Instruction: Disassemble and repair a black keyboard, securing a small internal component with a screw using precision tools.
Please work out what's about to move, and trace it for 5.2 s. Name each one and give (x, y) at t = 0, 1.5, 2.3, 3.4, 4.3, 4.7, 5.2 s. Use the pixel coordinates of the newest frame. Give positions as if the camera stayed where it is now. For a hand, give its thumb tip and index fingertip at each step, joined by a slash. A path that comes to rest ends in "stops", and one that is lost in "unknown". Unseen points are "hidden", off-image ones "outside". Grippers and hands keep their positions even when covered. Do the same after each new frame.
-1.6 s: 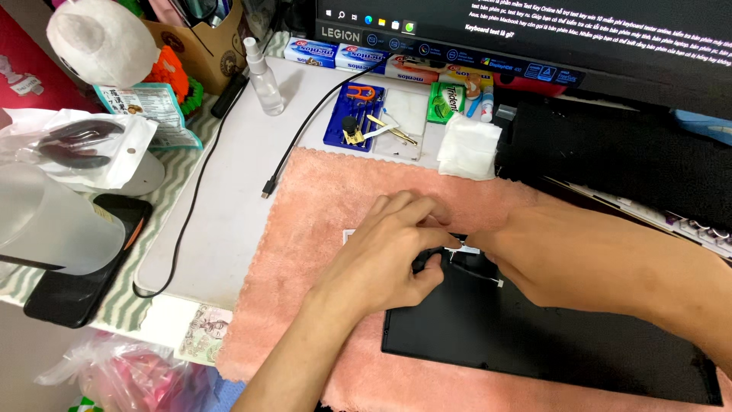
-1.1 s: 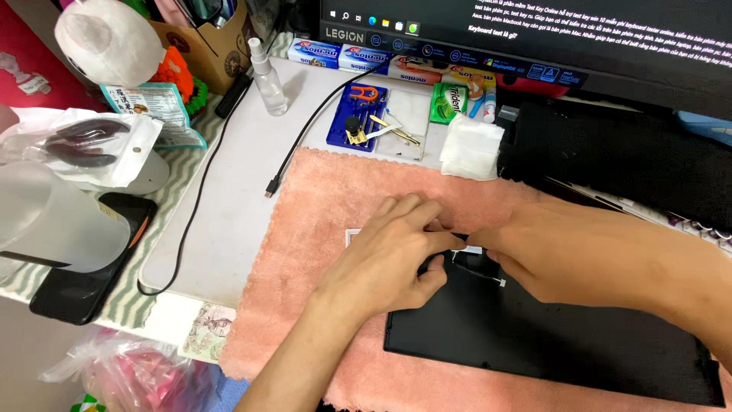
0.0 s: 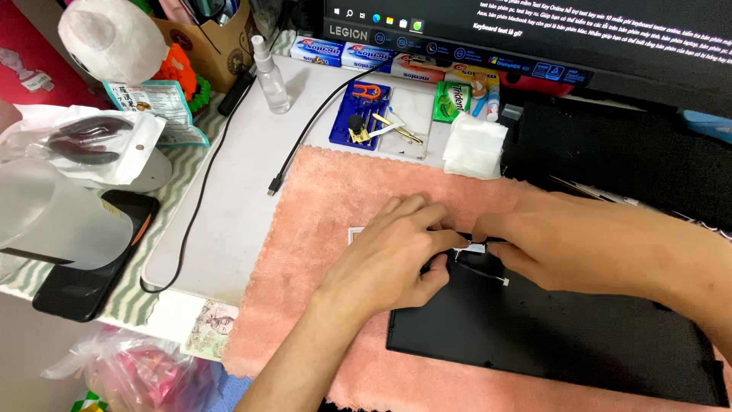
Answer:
right hand: (496, 254)/(488, 255) (499, 244)/(513, 254) (497, 235)/(525, 250) (494, 252)/(468, 243) (502, 224)/(466, 233) (455, 243)/(478, 233) (519, 226)/(490, 237)

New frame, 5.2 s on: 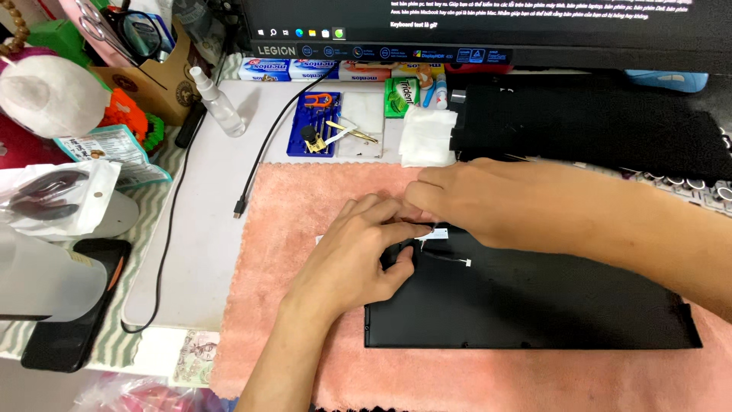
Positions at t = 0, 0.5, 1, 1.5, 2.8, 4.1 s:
metal precision screwdriver: hidden hidden hidden hidden (426, 230) (357, 138)
left hand: (410, 251)/(431, 235) (409, 251)/(433, 230) (406, 253)/(424, 232) (410, 253)/(417, 221) (410, 262)/(423, 196) (303, 164)/(299, 148)
right hand: (469, 207)/(444, 222) (465, 214)/(453, 222) (470, 218)/(452, 224) (453, 212)/(408, 218) (443, 201)/(455, 216) (376, 142)/(372, 142)

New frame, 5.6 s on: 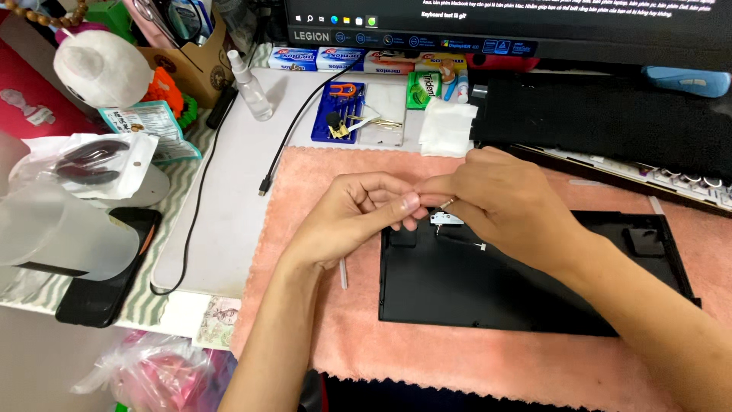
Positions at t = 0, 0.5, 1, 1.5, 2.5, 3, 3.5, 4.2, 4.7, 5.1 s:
metal precision screwdriver: (447, 204) (466, 175) (471, 180) (460, 180) hidden hidden hidden hidden hidden hidden
left hand: (415, 205)/(423, 201) (416, 189)/(417, 181) (418, 191)/(418, 184) (408, 189)/(408, 181) (417, 196)/(421, 186) (421, 198)/(420, 191) (410, 222)/(422, 194) (404, 220)/(422, 199) stops
right hand: (436, 196)/(419, 196) (488, 176)/(477, 170) (481, 185)/(481, 185) (472, 183)/(469, 185) (449, 198)/(406, 175) (432, 206)/(412, 200) (450, 212)/(464, 228) (450, 210)/(459, 229) (450, 208)/(453, 229) (458, 209)/(446, 213)

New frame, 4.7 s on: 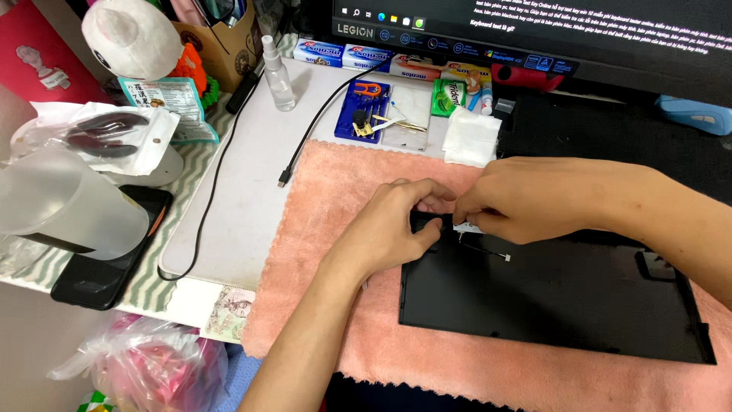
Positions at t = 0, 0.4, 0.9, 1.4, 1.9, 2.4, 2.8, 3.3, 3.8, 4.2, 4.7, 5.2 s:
metal precision screwdriver: hidden hidden hidden hidden hidden hidden (464, 214) hidden hidden hidden hidden (497, 199)
left hand: (433, 222)/(454, 204) (435, 223)/(457, 206) (444, 226)/(451, 209) (442, 225)/(446, 208) (465, 223)/(450, 208) (476, 207)/(484, 209) (446, 190)/(464, 178) (452, 201)/(459, 189) (397, 175)/(411, 177) (392, 171)/(406, 173) (393, 174)/(405, 176) (382, 163)/(398, 161)
right hand: (482, 215)/(480, 237) (490, 217)/(475, 220) (474, 220)/(477, 219) (440, 208)/(464, 212) (433, 183)/(428, 179) (479, 212)/(481, 209) (493, 190)/(479, 197) (450, 204)/(485, 202) (463, 200)/(509, 205) (465, 209)/(476, 211) (453, 206)/(498, 206) (512, 197)/(516, 191)

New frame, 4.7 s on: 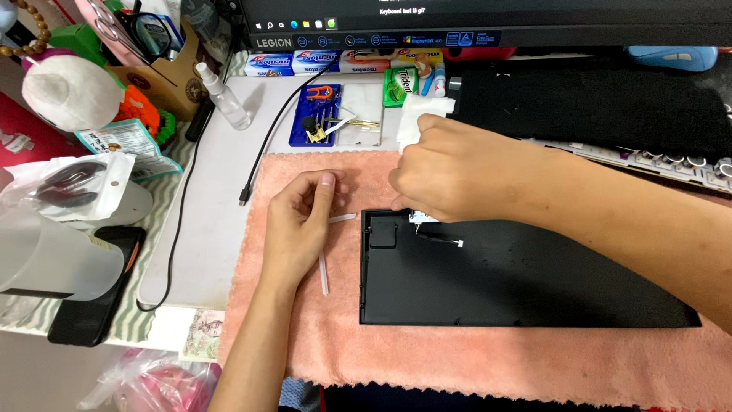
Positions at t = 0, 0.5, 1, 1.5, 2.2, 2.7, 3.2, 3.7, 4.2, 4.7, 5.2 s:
black keyboard bottom case: (520, 268) (520, 268) (520, 268) (511, 263) (450, 279) stops
metal precision screwdriver: hidden (432, 187) (506, 187) stops
small yellow circuit board with ribbon cable: (317, 134) (317, 134) (317, 134) (317, 134) (317, 134) (317, 134) (317, 134) (317, 134) (320, 132) (341, 113) (443, 165)
round black knob: (309, 124) (309, 124) (309, 124) (309, 124) (309, 124) (309, 124) (309, 124) (309, 124) (313, 123) (332, 107) (440, 183)
long translucent plastic strip: (323, 269) (323, 269) (323, 269) (323, 269) (254, 227) (286, 210) (279, 204) stops
short translucent plastic strip: (342, 217) (342, 217) (342, 217) (342, 217) (264, 186) (296, 176) (283, 174) stops
left hand: (329, 177)/(344, 177) (314, 169)/(333, 163) (415, 317)/(409, 195) (339, 330)/(345, 204) (280, 258)/(241, 171) (305, 235)/(280, 170) (286, 230)/(280, 174) (294, 220)/(287, 176) (314, 137)/(299, 109) (346, 118)/(347, 97) (441, 165)/(463, 139)
right hand: (388, 200)/(435, 192) (438, 183)/(443, 176) (511, 184)/(504, 183) (555, 346)/(517, 206) (492, 355)/(444, 231) (425, 172)/(418, 176) (366, 137)/(378, 141) (383, 152)/(395, 154) (422, 199)/(437, 206) (463, 181)/(451, 183) (502, 183)/(489, 173)

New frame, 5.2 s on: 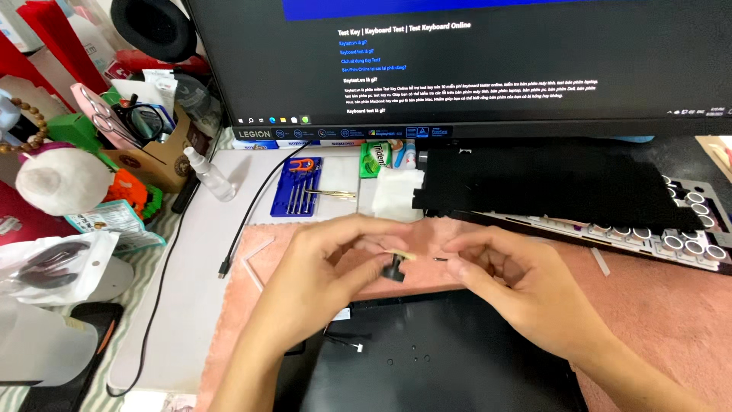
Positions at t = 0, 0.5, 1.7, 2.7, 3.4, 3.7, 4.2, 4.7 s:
small yellow circuit board with ribbon cable: (397, 254) (329, 296) (295, 281) (349, 294) (293, 290) (293, 285) (313, 286) (372, 313)
round black knob: (393, 272) (320, 316) (277, 278) (355, 303) (394, 282) (357, 242) stops
left hand: (390, 260)/(409, 236) (334, 314)/(334, 268) (274, 293)/(282, 252) (340, 308)/(350, 291) (283, 305)/(294, 284) (289, 296)/(291, 283) (305, 301)/(312, 274) (363, 344)/(370, 298)
right hand: (455, 267)/(443, 256) (442, 264)/(436, 272) (353, 218)/(362, 212) (362, 332)/(341, 300) (385, 279)/(385, 276) (357, 249)/(355, 243) (387, 274)/(381, 269) (386, 278)/(398, 284)

